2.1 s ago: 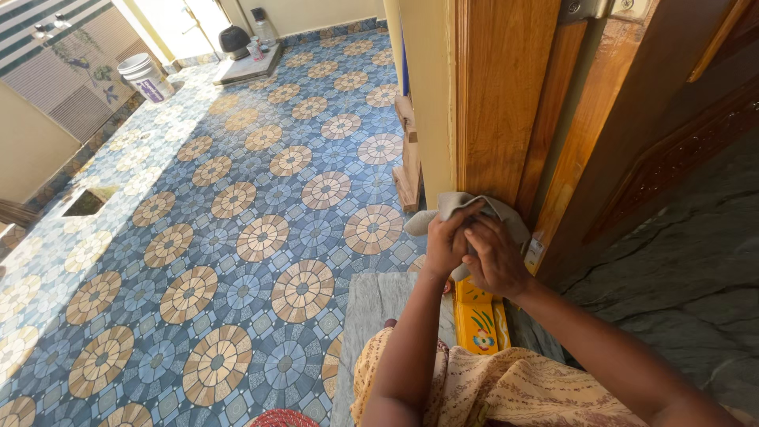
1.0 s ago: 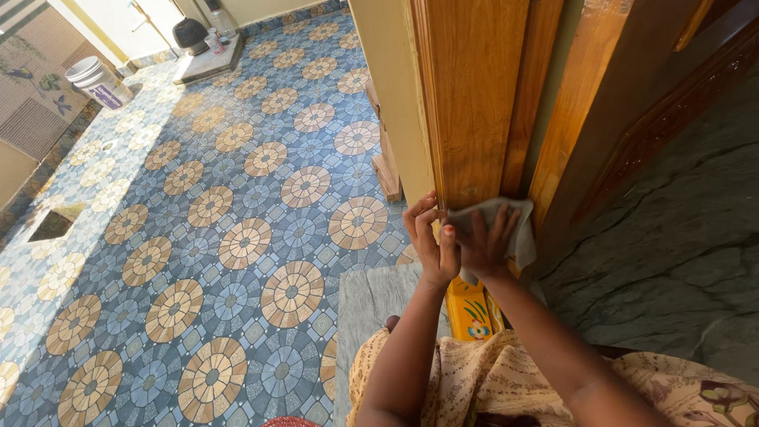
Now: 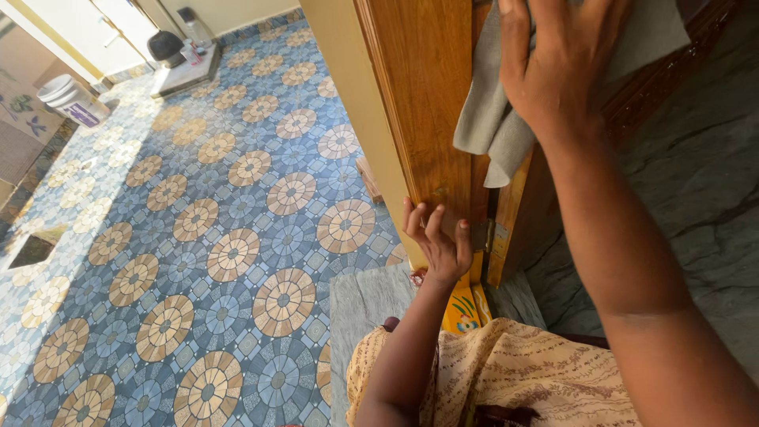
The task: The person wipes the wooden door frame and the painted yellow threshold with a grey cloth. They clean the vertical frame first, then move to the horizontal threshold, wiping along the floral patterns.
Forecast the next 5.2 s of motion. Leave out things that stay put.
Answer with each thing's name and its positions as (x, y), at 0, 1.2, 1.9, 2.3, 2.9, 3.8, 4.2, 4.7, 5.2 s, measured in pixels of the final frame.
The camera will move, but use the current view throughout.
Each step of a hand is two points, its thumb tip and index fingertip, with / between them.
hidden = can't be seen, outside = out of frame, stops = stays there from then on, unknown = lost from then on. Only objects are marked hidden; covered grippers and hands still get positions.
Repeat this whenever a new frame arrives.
grey cloth: (551, 65) (495, 285) (534, 208) (497, 60) (528, 78) (531, 229) (550, 189) (544, 233) (505, 285)
left hand: (459, 221)/(441, 206) (456, 221)/(413, 208) (463, 226)/(413, 212) (460, 227)/(412, 215) (459, 228)/(412, 217) (464, 224)/(413, 216) (462, 227)/(413, 218) (469, 230)/(417, 219) (476, 233)/(423, 219)
right hand: (514, 22)/outside (496, 261)/(531, 242) (495, 210)/(555, 157) (483, 13)/outside (496, 71)/outside (511, 235)/(536, 197) (545, 184)/(558, 144) (561, 203)/(574, 197) (525, 234)/(539, 231)

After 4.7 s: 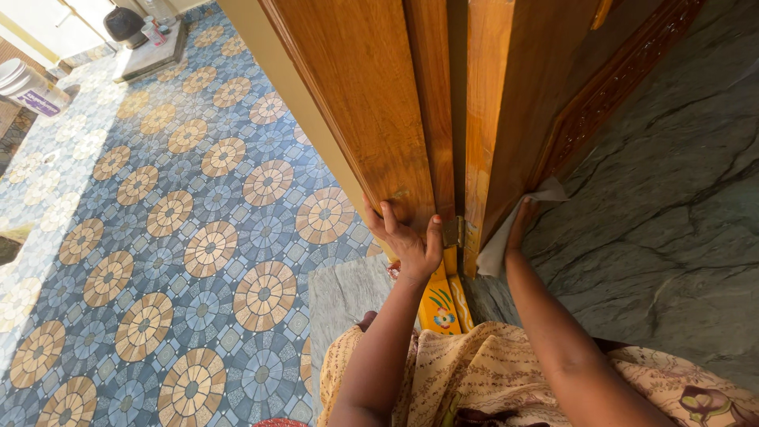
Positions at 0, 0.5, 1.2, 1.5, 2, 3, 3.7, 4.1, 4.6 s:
grey cloth: (512, 225) (470, 273) (459, 181) (435, 85) (463, 94) (451, 260) (452, 232) (466, 208) (469, 277)
left hand: (434, 217)/(382, 203) (441, 221)/(388, 203) (364, 212)/(381, 199) (371, 215)/(387, 200) (360, 214)/(377, 202) (394, 219)/(397, 212) (397, 224)/(400, 215) (428, 245)/(408, 223) (424, 247)/(399, 220)
right hand: (530, 197)/(544, 192) (493, 224)/(508, 223) (406, 213)/(392, 187) (378, 142)/(364, 112) (345, 68)/(343, 13) (385, 266)/(380, 248) (420, 255)/(410, 232) (422, 218)/(430, 193) (432, 281)/(427, 260)

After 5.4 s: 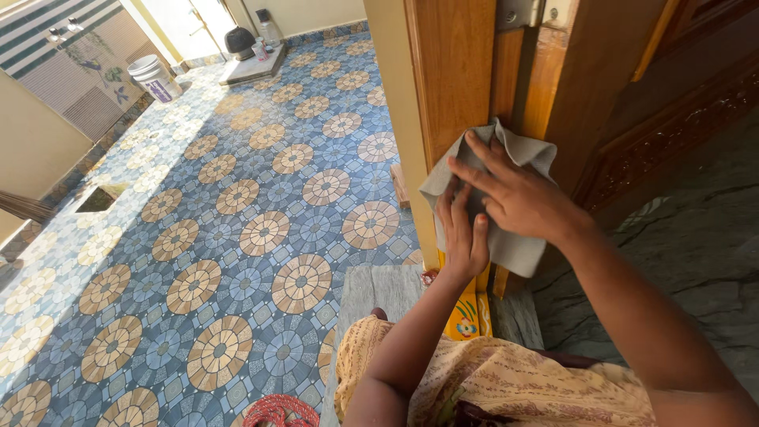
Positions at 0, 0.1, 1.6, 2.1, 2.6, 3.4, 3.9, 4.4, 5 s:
grey cloth: (492, 196) (476, 160) (511, 43) hidden hidden (484, 210) (482, 229) (482, 57) (464, 134)
left hand: (483, 216)/(465, 186) (493, 176)/(463, 145) (528, 20)/outside unknown
right hand: (489, 197)/(455, 161) (512, 157)/(479, 122) (514, 133)/(540, 93) (513, 131)/(552, 90) (541, 140)/(551, 94) (543, 152)/(557, 110) (544, 153)/(563, 111) (550, 156)/(571, 114) (549, 158)/(570, 116)

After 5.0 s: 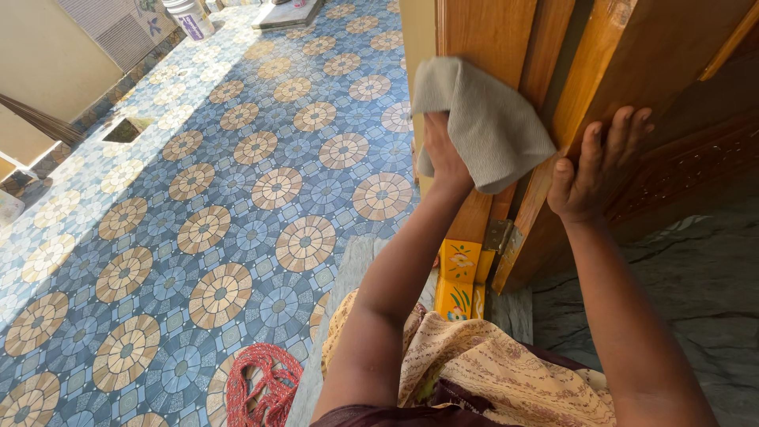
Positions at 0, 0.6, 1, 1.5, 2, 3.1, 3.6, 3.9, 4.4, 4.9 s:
grey cloth: (480, 122) (468, 213) (462, 243) (461, 235) (477, 187) (515, 170) (507, 242) (501, 281) (530, 210) (539, 219)
left hand: (488, 117)/(443, 85) (477, 206)/(454, 180) (474, 241)/(468, 223) (472, 254)/(475, 234) (490, 220)/(491, 206) (455, 215)/(441, 185) (454, 224)/(427, 190) stops
right hand: (567, 163)/(599, 121) (569, 167)/(603, 124) (571, 167)/(606, 125) (567, 167)/(600, 125) (477, 228)/(476, 225) (510, 155)/(516, 130) (487, 241)/(487, 222) (489, 295)/(488, 276) (490, 218)/(512, 200) (524, 203)/(549, 195)

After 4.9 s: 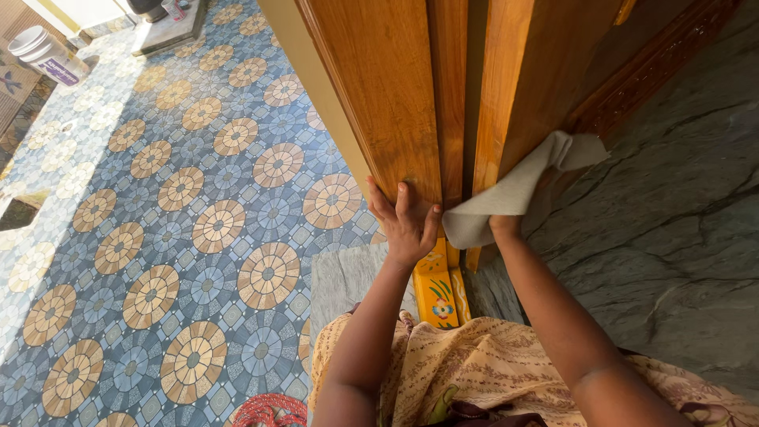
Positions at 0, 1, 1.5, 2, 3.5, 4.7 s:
grey cloth: (519, 190) (510, 234) (551, 165) (540, 158) (511, 237) (391, 12)
left hand: (433, 205)/(401, 184) (432, 207)/(400, 189) (434, 208)/(403, 188) (437, 209)/(406, 190) (431, 208)/(397, 191) (388, 203)/(370, 169)
right hand: (503, 175)/(527, 163) (503, 213)/(514, 218) (534, 155)/(561, 142) (509, 168)/(536, 149) (497, 222)/(514, 208) outside

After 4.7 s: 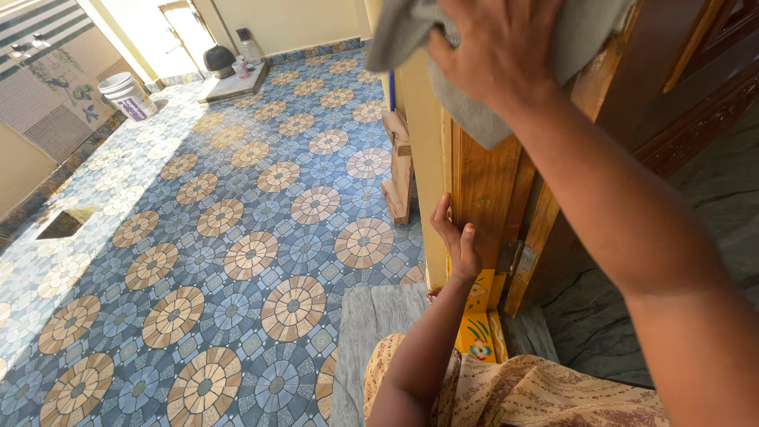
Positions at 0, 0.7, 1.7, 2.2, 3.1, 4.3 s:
grey cloth: (498, 53) (513, 218) (531, 93) (540, 112) (509, 45) (547, 8)
left hand: (469, 225)/(444, 197) (455, 218)/(449, 206) (443, 211)/(440, 200) (383, 268)/(382, 257) (469, 233)/(468, 209) (584, 155)/(558, 139)
right hand: (445, 45)/(443, 3) (466, 235)/(470, 221) (488, 125)/(485, 92) (480, 151)/(484, 128) (461, 63)/(472, 49) outside

